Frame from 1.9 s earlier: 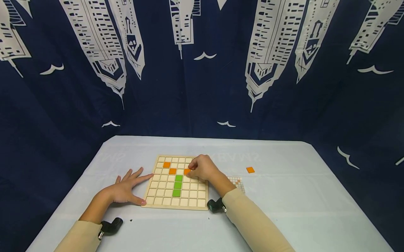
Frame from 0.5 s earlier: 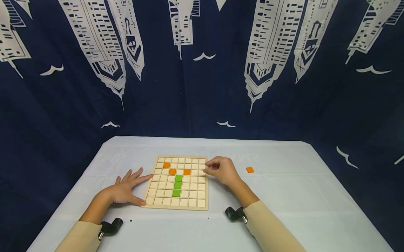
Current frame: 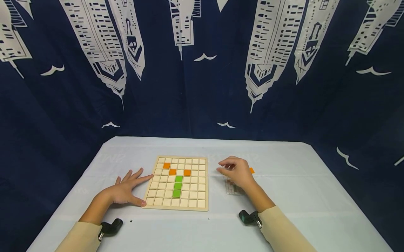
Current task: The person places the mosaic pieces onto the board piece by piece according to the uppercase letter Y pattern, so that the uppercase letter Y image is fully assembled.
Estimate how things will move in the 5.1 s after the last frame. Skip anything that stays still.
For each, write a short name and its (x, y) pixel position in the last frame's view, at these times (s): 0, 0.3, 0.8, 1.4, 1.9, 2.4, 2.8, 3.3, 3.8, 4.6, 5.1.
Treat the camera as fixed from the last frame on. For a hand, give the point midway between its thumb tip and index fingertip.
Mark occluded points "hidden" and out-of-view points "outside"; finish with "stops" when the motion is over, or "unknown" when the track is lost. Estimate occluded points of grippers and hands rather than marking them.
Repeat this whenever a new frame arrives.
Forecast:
right hand: (222, 167) (230, 167) (241, 166) (250, 167) (254, 169) stops

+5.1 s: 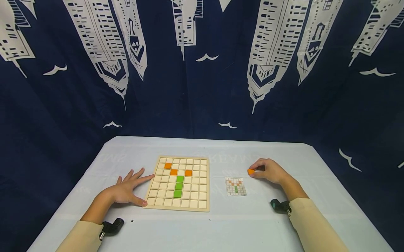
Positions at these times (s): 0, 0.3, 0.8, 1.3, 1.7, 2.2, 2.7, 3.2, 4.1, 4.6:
orange square mosaic tile: (251, 172) (250, 172) (247, 173) (242, 174) (237, 175) (230, 174) (222, 173) (212, 172) (201, 168) (197, 167)
right hand: (254, 173) (253, 174) (251, 174) (246, 175) (240, 177) (233, 176) (225, 175) (216, 174) (204, 170) (201, 168)

